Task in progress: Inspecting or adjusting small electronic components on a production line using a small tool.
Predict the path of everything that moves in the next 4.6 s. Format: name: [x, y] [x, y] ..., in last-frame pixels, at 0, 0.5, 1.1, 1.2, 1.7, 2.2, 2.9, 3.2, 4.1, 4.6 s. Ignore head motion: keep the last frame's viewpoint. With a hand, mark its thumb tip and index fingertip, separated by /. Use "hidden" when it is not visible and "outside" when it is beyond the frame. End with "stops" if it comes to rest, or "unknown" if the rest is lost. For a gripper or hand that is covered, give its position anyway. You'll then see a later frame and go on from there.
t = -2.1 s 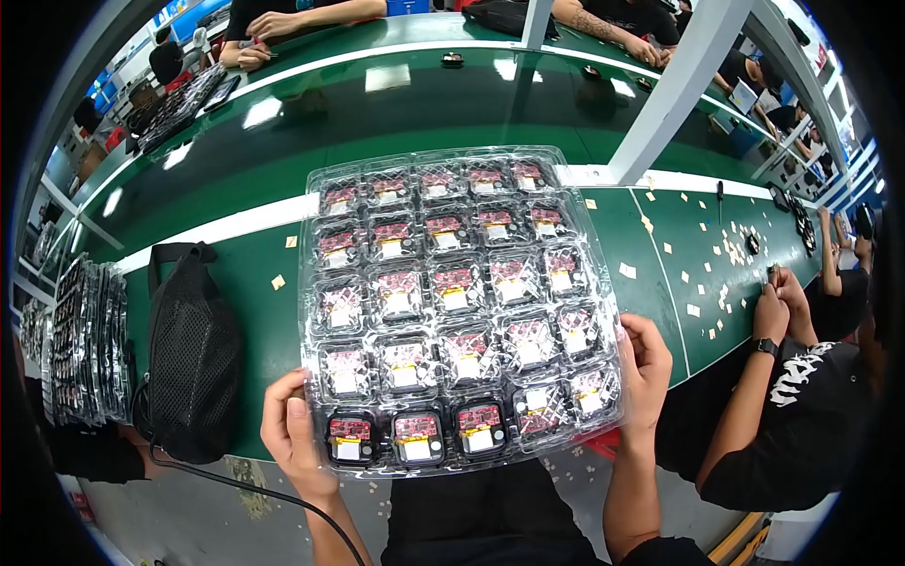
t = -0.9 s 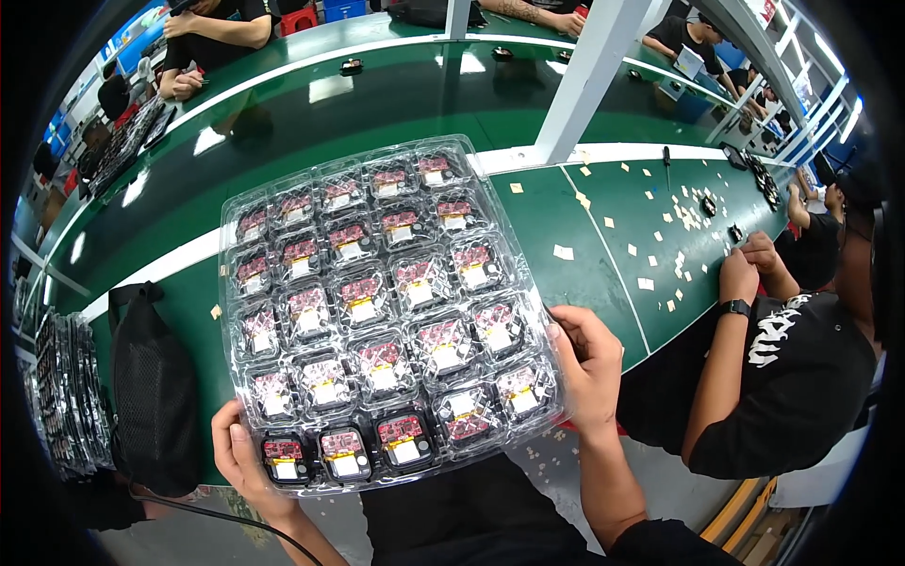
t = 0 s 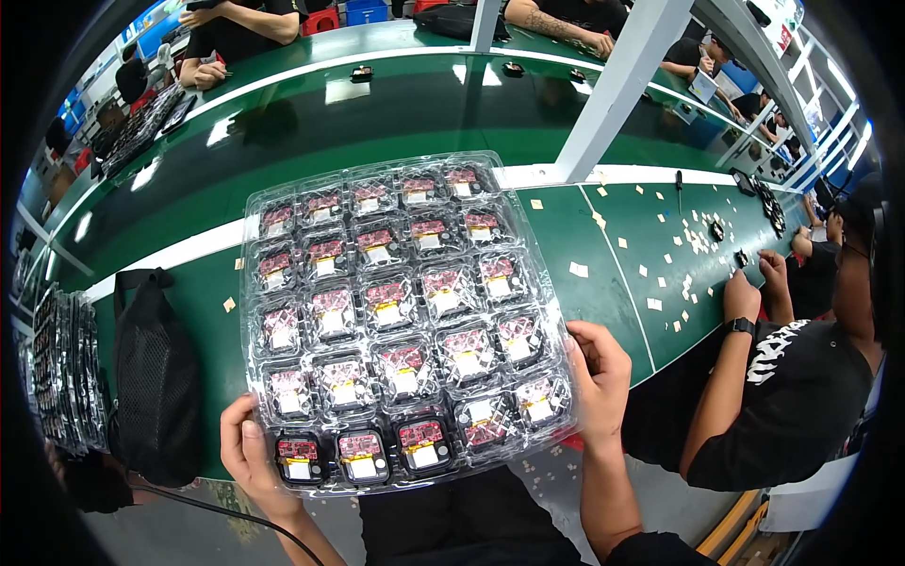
black watch case with red circuit board: hidden hidden [622, 285] [622, 285] [625, 288] [439, 544] [411, 555] [410, 553] [419, 542] [420, 546]
metal tweezers: hidden hidden hidden [567, 324] [557, 426] [525, 563] [461, 512] [460, 516] [465, 505] [462, 508]
left hand: [238, 419]/[253, 400] [238, 420]/[251, 402] [211, 452]/[239, 390] [217, 477]/[228, 403] [404, 554]/[346, 535] outside/[436, 496] outside/[416, 503] outside/[412, 507] [457, 557]/[416, 501] [450, 563]/[418, 501]
right hand: [564, 340]/[564, 328] [562, 341]/[562, 328] [567, 339]/[568, 326] [568, 339]/[570, 326] [619, 308]/[636, 291] [455, 563]/[504, 512] [474, 505]/[466, 508] stops

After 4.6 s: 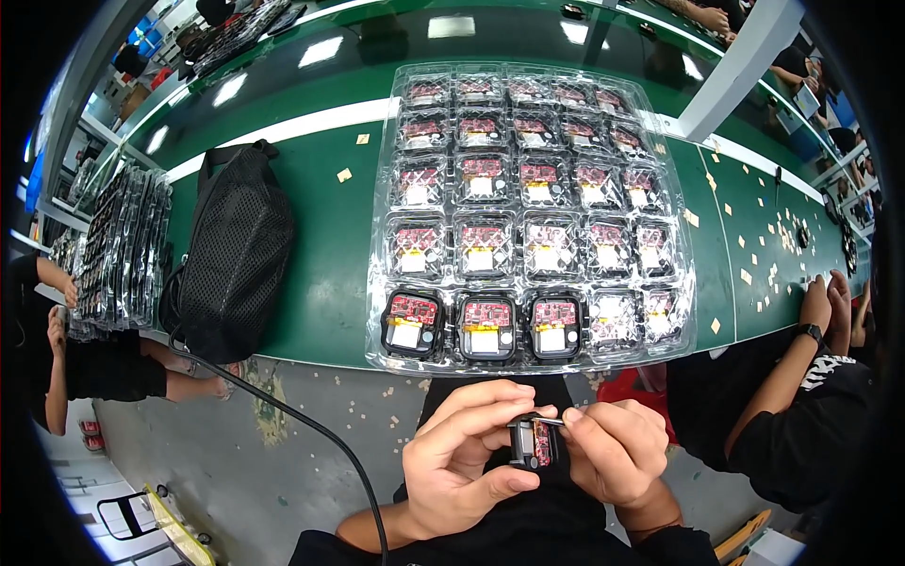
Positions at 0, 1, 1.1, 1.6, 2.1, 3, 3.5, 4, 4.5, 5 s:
black watch case with red circuit board: [533, 443] [538, 442] [539, 448] [625, 434] [611, 325] [615, 309] stops
metal tweezers: [556, 422] [556, 421] [559, 424] [660, 437] [617, 325] [667, 287] [684, 273] [682, 283] stops
left hand: [536, 479]/[526, 398] [541, 483]/[527, 400] [541, 491]/[527, 407] [572, 485]/[566, 475] [502, 381]/[459, 334] [511, 382]/[462, 345] [575, 492]/[588, 493] [597, 480]/[612, 478] [561, 421]/[571, 408] [570, 433]/[579, 418]
right hand: [565, 421]/[569, 411] [560, 425]/[570, 412] [564, 426]/[572, 414] [598, 438]/[642, 405] [611, 330]/[626, 293] [727, 311]/[725, 301] [670, 268]/[672, 256] [668, 278]/[671, 263] stops

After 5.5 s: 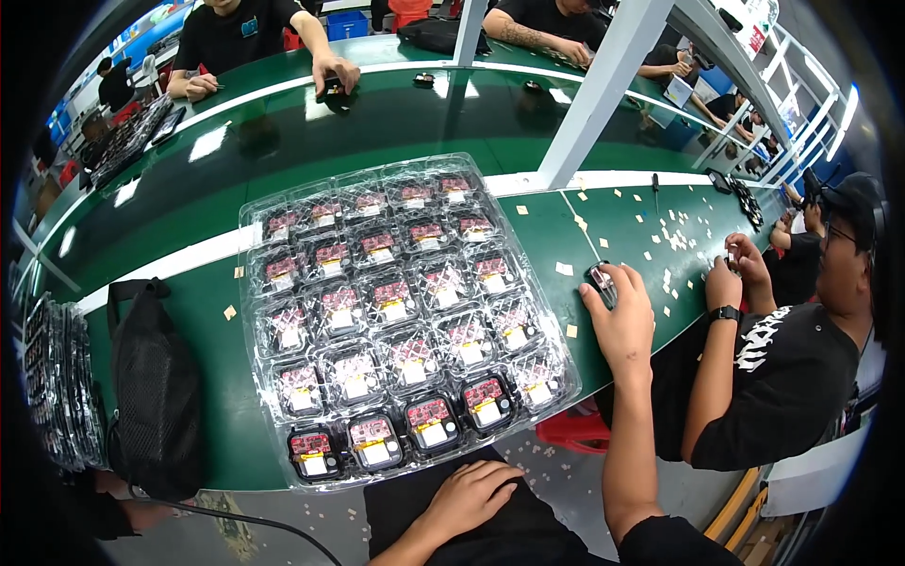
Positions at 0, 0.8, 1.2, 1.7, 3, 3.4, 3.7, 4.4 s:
black watch case with red circuit board: [601, 283] [502, 519] [465, 518] [456, 512] stops
metal tweezers: [571, 399] [555, 536] [532, 495] [485, 490] stops
left hand: [515, 487]/[519, 472] [483, 554]/[500, 484] [480, 555]/[464, 487] [486, 541]/[438, 487] [493, 534]/[447, 493] [490, 535]/[443, 492] [493, 536]/[448, 493] [489, 535]/[446, 485]
right hand: [594, 286]/[608, 268] [510, 539]/[519, 507] [493, 529]/[509, 483] [499, 487]/[495, 481] [488, 496]/[489, 483] stops

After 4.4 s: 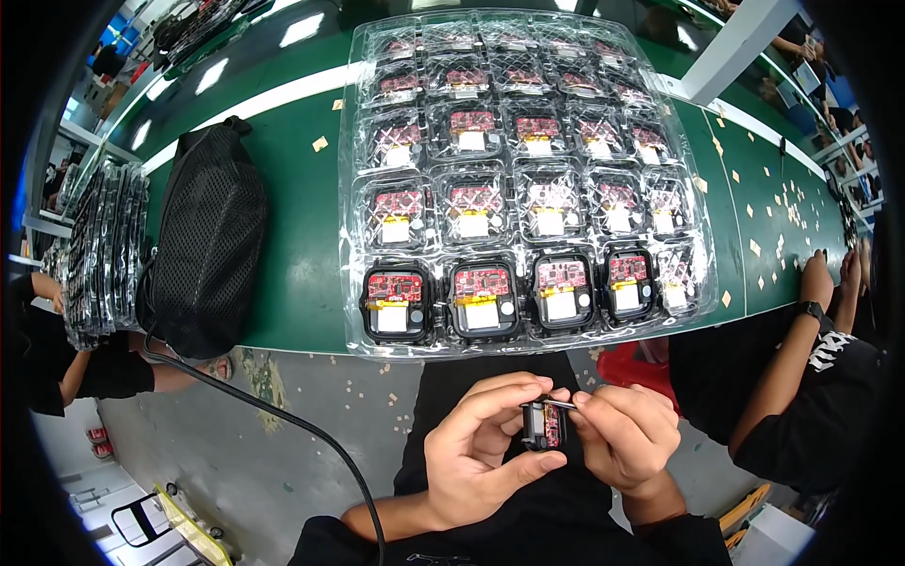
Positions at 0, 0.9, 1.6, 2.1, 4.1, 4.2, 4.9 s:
black watch case with red circuit board: [544, 426] [545, 424] [691, 373] [678, 271] [672, 279] [672, 278] [665, 282]
metal tweezers: [564, 405] [563, 404] [650, 326] [704, 259] hidden hidden hidden
left hand: [559, 463]/[537, 387] [560, 460]/[535, 384] [591, 484]/[583, 464] [584, 452]/[563, 401] [565, 370]/[575, 343] unknown
right hand: [567, 407]/[579, 397] [570, 406]/[578, 398] [685, 377]/[723, 358] [692, 260]/[698, 243] [654, 342]/[675, 280] [652, 344]/[674, 280] [653, 334]/[668, 280]

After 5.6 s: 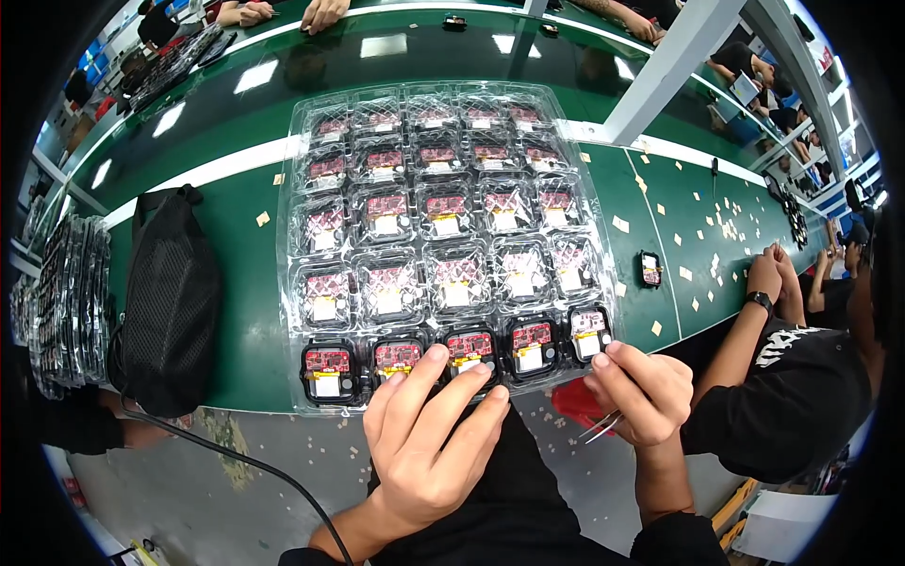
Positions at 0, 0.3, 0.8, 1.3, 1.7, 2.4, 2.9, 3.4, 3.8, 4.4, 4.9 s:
black watch case with red circuit board: [532, 348] [532, 348] [532, 348] [532, 348] [532, 348] [532, 348] [532, 348] [532, 348] [524, 337] [514, 323] [536, 331]
black watch case with red circuit board: hidden hidden hidden [626, 276] [626, 276] [626, 276] [626, 276] [628, 299] [630, 304] [634, 304] [658, 359]
metal tweezers: [602, 426] [607, 425] [621, 380] [612, 373] [644, 386] [594, 395] [601, 399] hidden hidden hidden hidden
left hand: [488, 411]/[495, 396] [485, 410]/[492, 397] [482, 399]/[491, 391] [487, 397]/[487, 391] [493, 397]/[489, 391] [493, 397]/[490, 387] [488, 390]/[487, 381] [486, 388]/[491, 374] [597, 387]/[610, 333] [602, 362]/[603, 314] [631, 442]/[640, 401]
right hand: [584, 375]/[597, 358] [591, 371]/[597, 358] [595, 362]/[593, 346] [604, 359]/[592, 343] [613, 356]/[610, 346] [575, 373]/[599, 352] [570, 374]/[599, 336] [619, 306]/[636, 289] [615, 312]/[636, 297] [623, 311]/[640, 297] [616, 384]/[674, 342]

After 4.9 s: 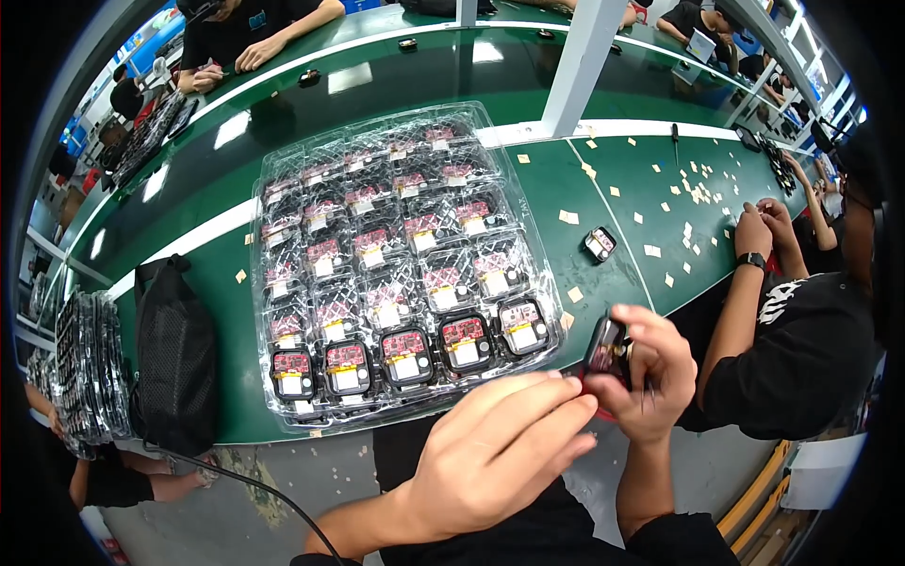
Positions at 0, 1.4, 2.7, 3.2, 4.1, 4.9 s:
black watch case with red circuit board: [608, 351] [436, 468] [435, 467] [438, 466] [422, 482] [297, 308]
left hand: [586, 438]/[582, 397] [473, 504]/[437, 428] [466, 501]/[440, 428] [472, 502]/[445, 426] [461, 509]/[417, 442] [308, 332]/[292, 314]
right hand: [578, 379]/[631, 329] [499, 448]/[500, 440] [496, 447]/[496, 438] [493, 448]/[498, 437] [483, 452]/[490, 439] [551, 365]/[563, 335]

